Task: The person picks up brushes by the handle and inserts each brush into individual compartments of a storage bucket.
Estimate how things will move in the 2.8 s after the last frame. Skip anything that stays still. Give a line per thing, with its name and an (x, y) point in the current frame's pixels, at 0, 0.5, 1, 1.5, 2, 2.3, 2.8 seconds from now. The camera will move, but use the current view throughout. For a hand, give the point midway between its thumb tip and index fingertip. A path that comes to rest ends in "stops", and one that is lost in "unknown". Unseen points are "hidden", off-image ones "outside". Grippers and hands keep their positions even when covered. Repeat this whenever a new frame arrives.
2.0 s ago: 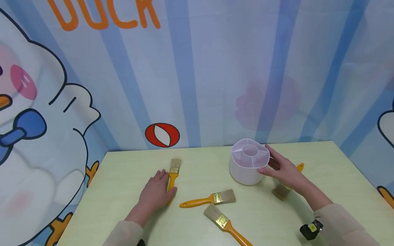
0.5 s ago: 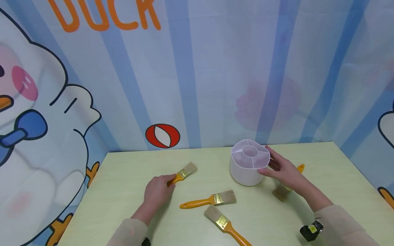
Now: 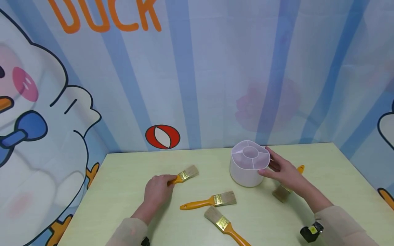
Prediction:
orange-handled paintbrush: (178, 180) (181, 174) (195, 162) (216, 146) (230, 136) (239, 134) (244, 134)
left hand: (177, 176) (180, 171) (195, 160) (214, 146) (227, 137) (235, 133) (240, 133)

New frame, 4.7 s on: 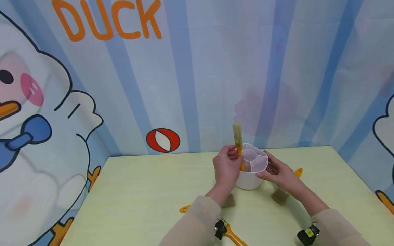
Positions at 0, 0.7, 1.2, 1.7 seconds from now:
orange-handled paintbrush: (239, 150) (242, 154) (240, 156) (242, 164)

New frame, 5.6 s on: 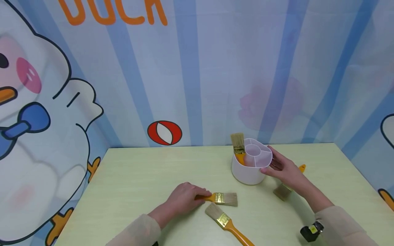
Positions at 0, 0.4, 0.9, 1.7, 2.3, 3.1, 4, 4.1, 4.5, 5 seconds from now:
orange-handled paintbrush: (211, 197) (210, 195) (214, 180) (251, 148) (264, 133) (266, 129) (265, 138) (265, 139) (262, 140) (260, 143)
left hand: (207, 192) (208, 189) (210, 177) (245, 149) (257, 134) (260, 130) (257, 137) (257, 137) (256, 139) (256, 142)

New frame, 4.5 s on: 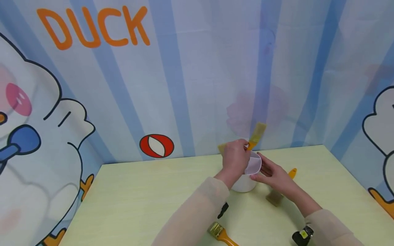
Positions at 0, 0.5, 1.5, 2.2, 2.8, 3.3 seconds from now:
orange-handled paintbrush: (251, 146) (250, 149) (247, 157) stops
left hand: (244, 146) (245, 148) (241, 153) (219, 160) (222, 167) (225, 165)

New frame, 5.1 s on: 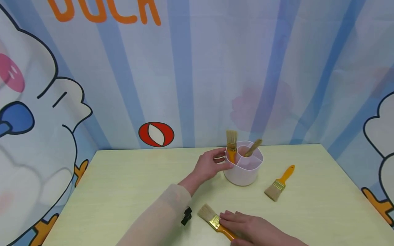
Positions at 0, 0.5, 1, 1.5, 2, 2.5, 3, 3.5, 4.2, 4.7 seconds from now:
orange-handled paintbrush: (221, 227) (223, 226) (237, 217) (239, 214) (238, 214) (237, 210) (237, 210) (236, 210) (240, 208) (252, 186)
right hand: (221, 223) (222, 221) (233, 220) (236, 209) (231, 218) (232, 204) (232, 202) (231, 202) (236, 201) (247, 182)

